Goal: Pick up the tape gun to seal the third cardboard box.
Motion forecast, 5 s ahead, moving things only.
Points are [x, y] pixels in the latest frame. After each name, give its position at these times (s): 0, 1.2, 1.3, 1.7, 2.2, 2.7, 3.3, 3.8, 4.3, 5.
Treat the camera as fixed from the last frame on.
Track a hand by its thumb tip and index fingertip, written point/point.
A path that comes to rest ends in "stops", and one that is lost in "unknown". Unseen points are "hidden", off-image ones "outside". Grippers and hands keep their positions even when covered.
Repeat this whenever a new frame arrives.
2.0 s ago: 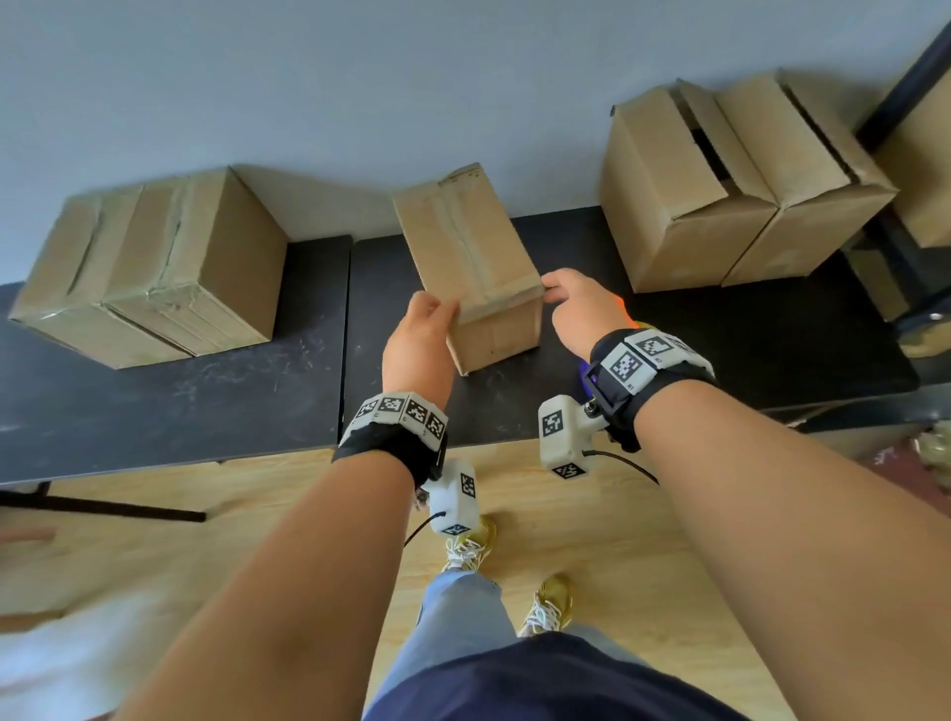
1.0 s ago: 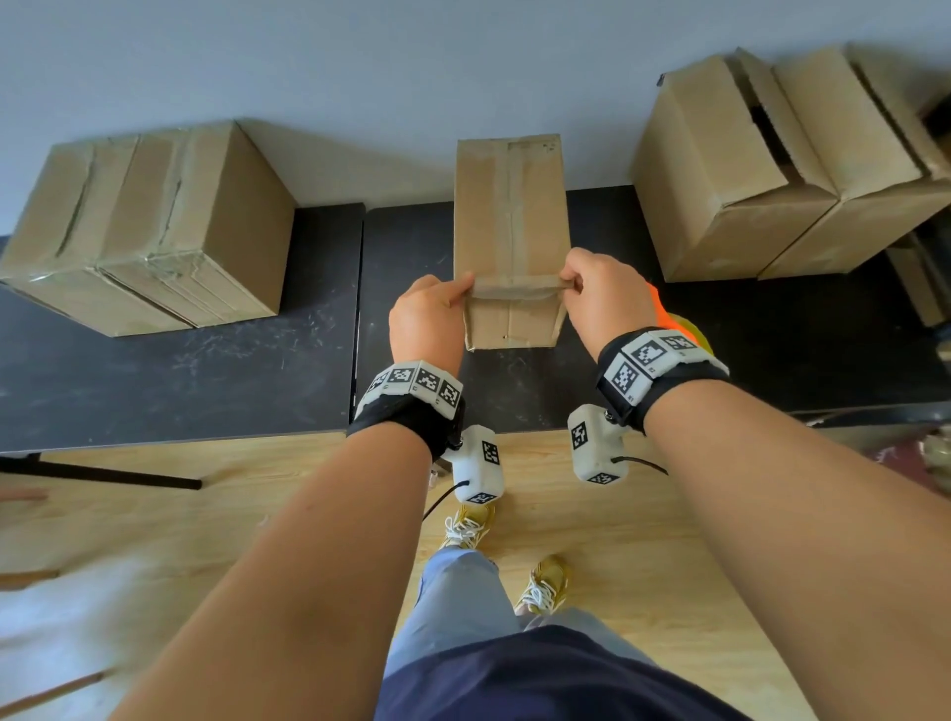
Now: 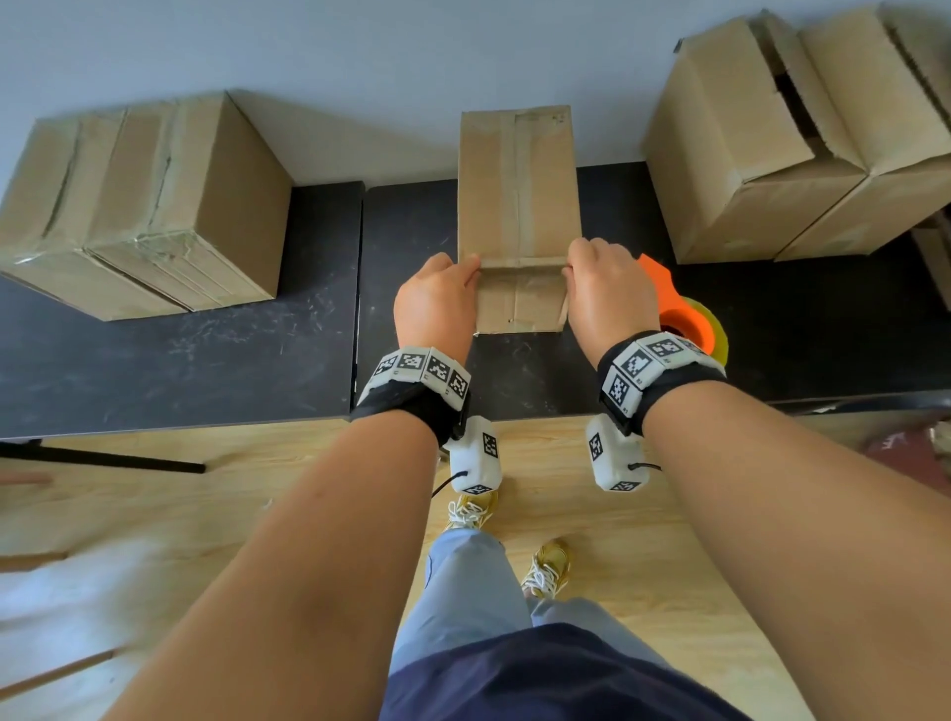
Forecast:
small cardboard box with clear tape: [519, 221] [529, 223] [530, 220] [553, 227] [586, 208] [580, 182] [500, 228] [476, 249] stops
orange and purple tape gun: [681, 315] [681, 315] [681, 315] [681, 315] [680, 326] [673, 319] [654, 319] [664, 301] [693, 267] [704, 287]
left hand: [472, 273]/[477, 272] [455, 293]/[474, 270] [455, 299]/[476, 272] [473, 262]/[476, 278] [606, 242]/[566, 225] [598, 249]/[564, 245] [473, 289]/[475, 263] [490, 282]/[497, 246] [586, 172]/[608, 234] [599, 210]/[596, 230]
right hand: [580, 279]/[580, 278] [573, 267]/[574, 275] [573, 265]/[575, 273] [596, 277]/[578, 255] [639, 335]/[652, 324] [617, 355]/[645, 348] [643, 286]/[638, 311] [665, 253]/[670, 291] [696, 206]/[689, 258] [686, 219]/[671, 265]

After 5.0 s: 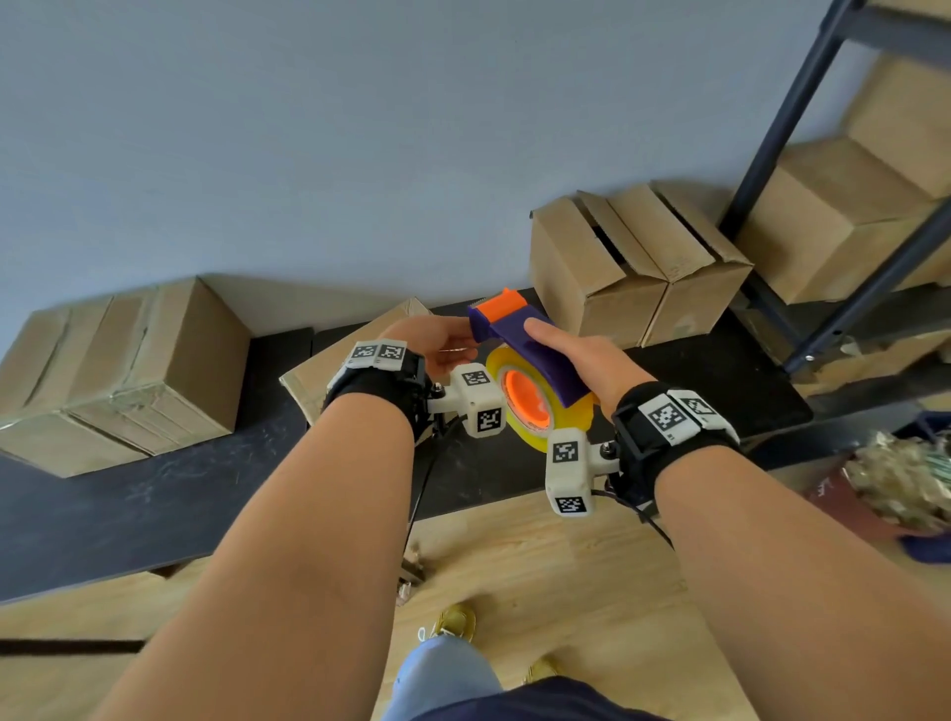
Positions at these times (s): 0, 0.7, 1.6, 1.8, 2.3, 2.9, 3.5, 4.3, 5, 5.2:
small cardboard box with clear tape: [349, 361] [349, 361] [357, 321] [378, 332] [339, 333] [353, 339] [370, 345] [370, 335] stops
orange and purple tape gun: [530, 369] [505, 361] [465, 339] [465, 340] [462, 341] [493, 368] [511, 400] [501, 385] [525, 379] [528, 386]
left hand: [477, 328]/[477, 341] [413, 268]/[401, 282] [411, 293]/[395, 306] [404, 317]/[401, 314] [414, 323]/[421, 310] [427, 314]/[422, 317] [457, 334]/[416, 296] [463, 343]/[424, 305] [469, 351]/[424, 304] [468, 349]/[423, 303]
right hand: [518, 327]/[529, 358] [490, 326]/[528, 349] [460, 318]/[501, 333] [461, 320]/[500, 336] [460, 318]/[493, 338] [485, 342]/[522, 360] [501, 377]/[536, 395] [492, 358]/[496, 381] [526, 382]/[542, 396] [518, 400]/[535, 407]

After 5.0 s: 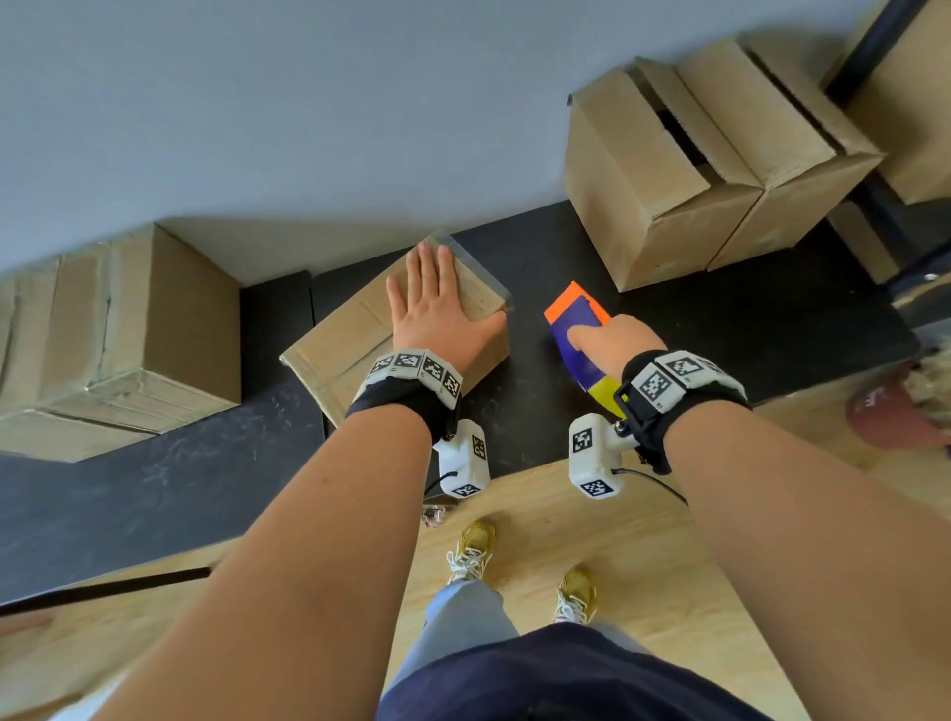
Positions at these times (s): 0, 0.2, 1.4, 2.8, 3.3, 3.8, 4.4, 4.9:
small cardboard box with clear tape: [398, 337] [397, 335] [438, 290] [439, 278] stops
orange and purple tape gun: [584, 345] [584, 348] [546, 414] stops
left hand: [504, 304]/[443, 244] [504, 301]/[440, 243] [439, 391]/[469, 329] [377, 344]/[388, 326] [382, 345]/[394, 342] [400, 335]/[395, 347] [397, 335]/[394, 338] [401, 341]/[396, 354]
right hand: [577, 336]/[597, 353] [565, 355]/[586, 363] [560, 296]/[545, 266] [496, 311]/[488, 303] [495, 308]/[488, 301] [487, 311]/[488, 317] [489, 307]/[484, 306] [441, 331]/[481, 306]

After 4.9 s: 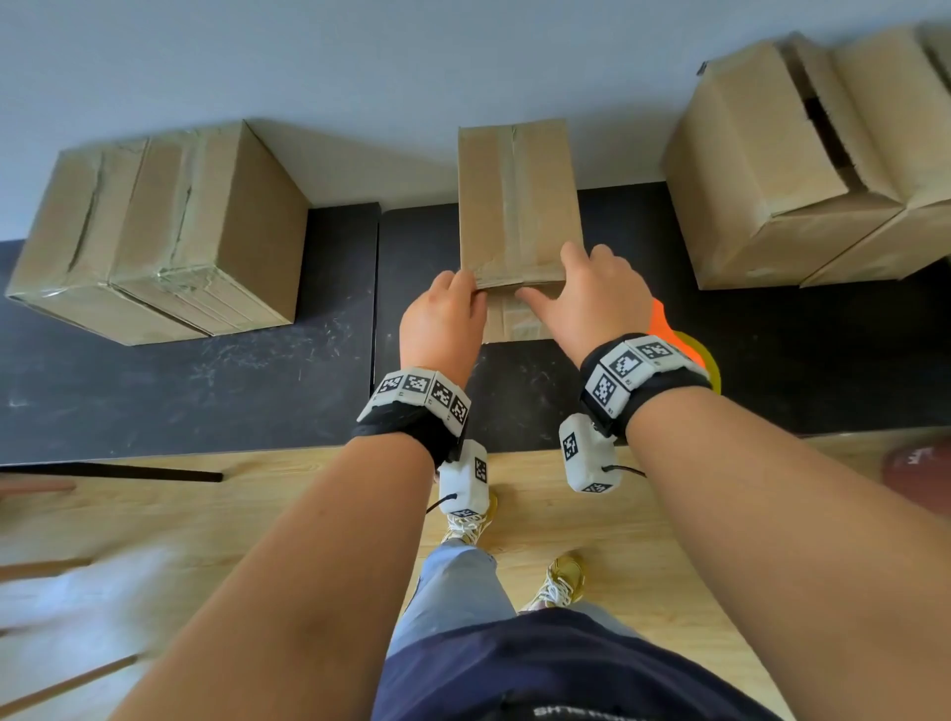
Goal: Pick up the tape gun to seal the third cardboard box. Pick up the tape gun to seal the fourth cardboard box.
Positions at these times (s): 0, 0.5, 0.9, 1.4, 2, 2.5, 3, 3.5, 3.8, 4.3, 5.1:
small cardboard box with clear tape: [519, 230] [518, 231] [517, 228] [457, 226] [338, 226] [327, 213] [303, 221] stops
orange and purple tape gun: [679, 348] [679, 348] [679, 348] [679, 348] [679, 348] [679, 348] [650, 356] [681, 355] [734, 354] [887, 343] [891, 327]
small cardboard box: [774, 168] [774, 168] [774, 168] [774, 168] [774, 168] [774, 168] [774, 168] [774, 168] [774, 168] [754, 162] [648, 208]
left hand: [478, 289]/[469, 302] [463, 297]/[468, 301] [458, 290]/[467, 295] [363, 277]/[374, 280] [225, 298]/[231, 282] [300, 253]/[316, 222] [518, 300]/[544, 272] [556, 328]/[583, 297] [623, 319]/[647, 282] [797, 227]/[846, 159] [693, 268]/[740, 211]
right hand: [521, 288]/[567, 270] [593, 285]/[568, 271] [591, 276]/[574, 271] [492, 243]/[478, 241] [336, 251]/[325, 250] [437, 244]/[428, 231] [620, 350]/[644, 369] [617, 373]/[643, 388] [727, 332]/[728, 361] [874, 295]/[882, 339] [897, 274]/[906, 310]

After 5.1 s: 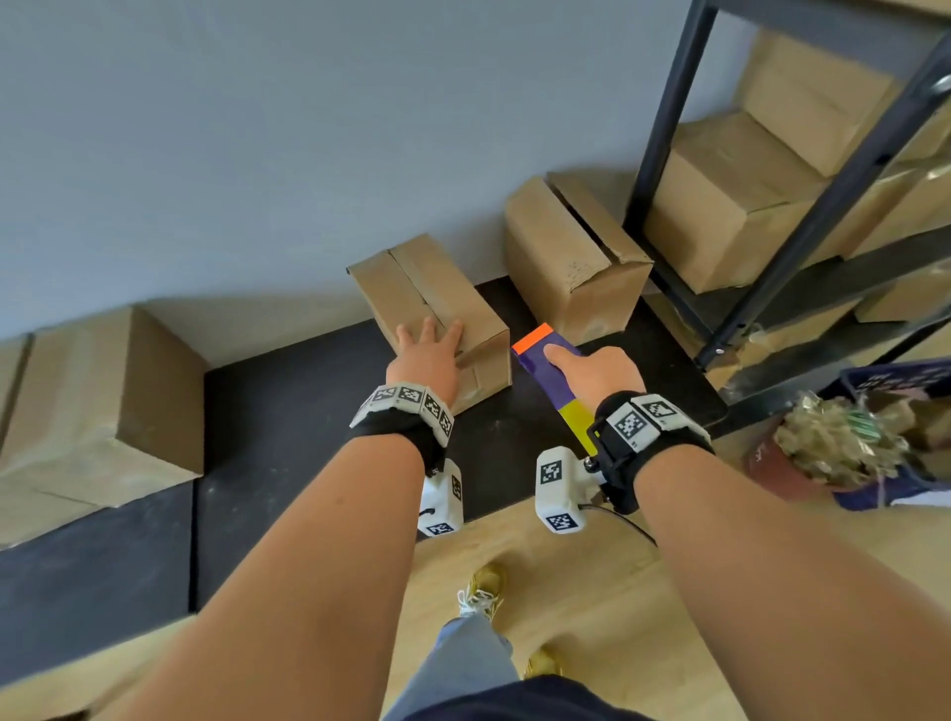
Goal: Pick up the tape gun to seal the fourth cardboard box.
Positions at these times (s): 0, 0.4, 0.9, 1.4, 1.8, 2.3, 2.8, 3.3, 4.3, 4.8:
orange and purple tape gun: [556, 384] [510, 380] [432, 335] [383, 338] [382, 358] [404, 365] [339, 315] [330, 312] stops
small cardboard box: [434, 320] [379, 350] [398, 366] [398, 366] [398, 366] [398, 366] [398, 366] [398, 366] [380, 361] [377, 363]
left hand: [436, 369]/[458, 319] [411, 378]/[402, 355] [366, 273]/[383, 303] [331, 292]/[349, 311] [328, 321]/[344, 330] [262, 274]/[272, 270] [256, 241]/[253, 249] [296, 270]/[294, 273] [305, 285]/[323, 281] [303, 313]/[329, 285]
right hand: [551, 345]/[584, 364] [500, 342]/[530, 369] [417, 295]/[451, 335] [374, 297]/[403, 334] [371, 318]/[403, 353] [382, 313]/[420, 341] [329, 270]/[364, 296] [327, 277]/[355, 301] [318, 281]/[345, 303] [316, 287]/[343, 300]

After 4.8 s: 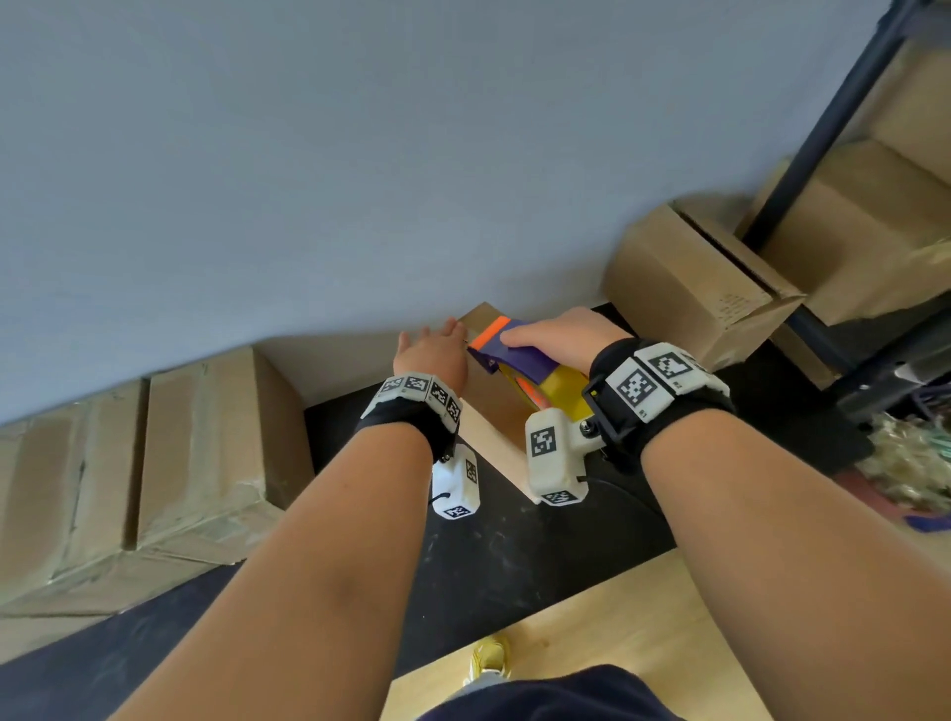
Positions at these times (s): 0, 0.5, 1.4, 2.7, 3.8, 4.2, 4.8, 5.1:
orange and purple tape gun: [530, 367] [630, 439] [660, 472] [658, 472] [668, 485] [667, 488] [659, 492] [648, 487]
small cardboard box: [490, 398] [504, 396] [508, 393] [498, 382] [517, 379] stops
left hand: [442, 353]/[459, 322] [441, 361]/[456, 318] [455, 359]/[460, 317] [560, 440]/[552, 380] [566, 445]/[541, 375] [568, 441]/[554, 374] [568, 439]/[569, 379] [576, 428]/[565, 374]
right hand: [505, 336]/[533, 349] [600, 407]/[640, 418] [640, 442]/[666, 446] [646, 446]/[664, 455] [649, 462]/[671, 475] [648, 467]/[673, 480] [643, 471]/[669, 495] [631, 465]/[655, 494]

